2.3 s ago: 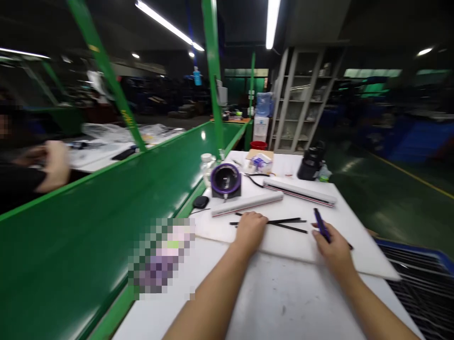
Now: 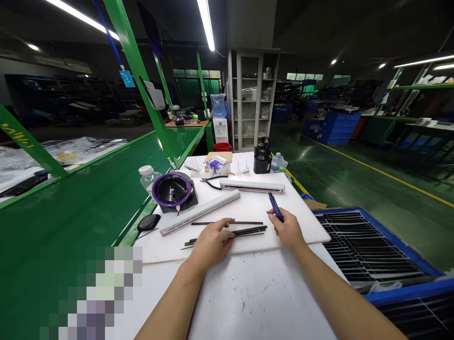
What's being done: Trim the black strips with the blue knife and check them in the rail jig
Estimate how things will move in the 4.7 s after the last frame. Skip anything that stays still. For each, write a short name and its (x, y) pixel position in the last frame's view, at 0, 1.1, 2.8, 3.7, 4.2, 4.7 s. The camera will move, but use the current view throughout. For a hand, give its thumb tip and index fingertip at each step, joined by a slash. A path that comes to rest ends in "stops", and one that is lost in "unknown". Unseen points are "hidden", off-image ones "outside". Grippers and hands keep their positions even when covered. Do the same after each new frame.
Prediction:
blue utility knife: (276, 209) (280, 216) (279, 220) outside outside outside
thin black strip: (226, 237) (227, 237) (222, 262) outside outside outside
right hand: (268, 213)/(269, 215) (272, 223)/(265, 219) (268, 226)/(270, 229) outside outside outside

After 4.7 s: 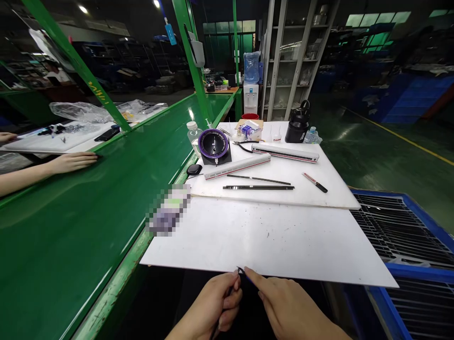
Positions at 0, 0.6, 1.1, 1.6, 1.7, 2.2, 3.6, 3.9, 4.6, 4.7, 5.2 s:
blue utility knife: (257, 285) (257, 286) (263, 289) (255, 282) (255, 281) (256, 281) (256, 285) (257, 283) (256, 283) (262, 277) (278, 249)
thin black strip: (224, 307) (224, 309) (222, 307) (222, 304) (223, 303) (224, 306) (225, 307) (225, 306) (225, 306) (227, 303) (244, 299)
left hand: (238, 270)/(236, 289) (238, 270)/(237, 290) (237, 272)/(235, 291) (236, 272)/(238, 287) (237, 272)/(237, 287) (238, 274)/(238, 290) (241, 271)/(239, 289) (239, 273)/(237, 287) (240, 273)/(236, 293) (240, 272)/(235, 295) (252, 270)/(271, 296)
right hand: (266, 297)/(243, 271) (271, 305)/(245, 272) (277, 312)/(246, 274) (267, 292)/(244, 268) (267, 292)/(244, 268) (269, 294)/(245, 269) (273, 306)/(246, 272) (269, 301)/(246, 270) (271, 301)/(247, 271) (274, 288)/(252, 262) (280, 255)/(268, 233)

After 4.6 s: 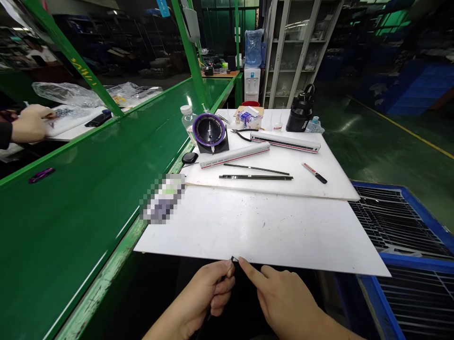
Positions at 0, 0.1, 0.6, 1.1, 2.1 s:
blue utility knife: (250, 272) (256, 267) (272, 240) (275, 238) (251, 270)
thin black strip: (217, 295) (219, 292) (233, 292) (252, 291) (218, 300)
left hand: (233, 263)/(229, 282) (233, 262)/(228, 284) (243, 264)/(262, 289) (259, 273)/(257, 294) (233, 261)/(232, 278)
right hand: (264, 288)/(241, 260) (268, 277)/(246, 252) (274, 246)/(263, 223) (277, 246)/(267, 222) (267, 292)/(243, 260)

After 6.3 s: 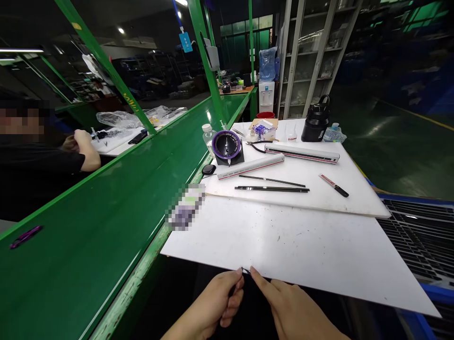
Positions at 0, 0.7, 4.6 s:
thin black strip: (229, 302) (230, 302) (211, 301)
left hand: (241, 269)/(241, 290) (245, 268)/(241, 288) (221, 281)/(225, 299)

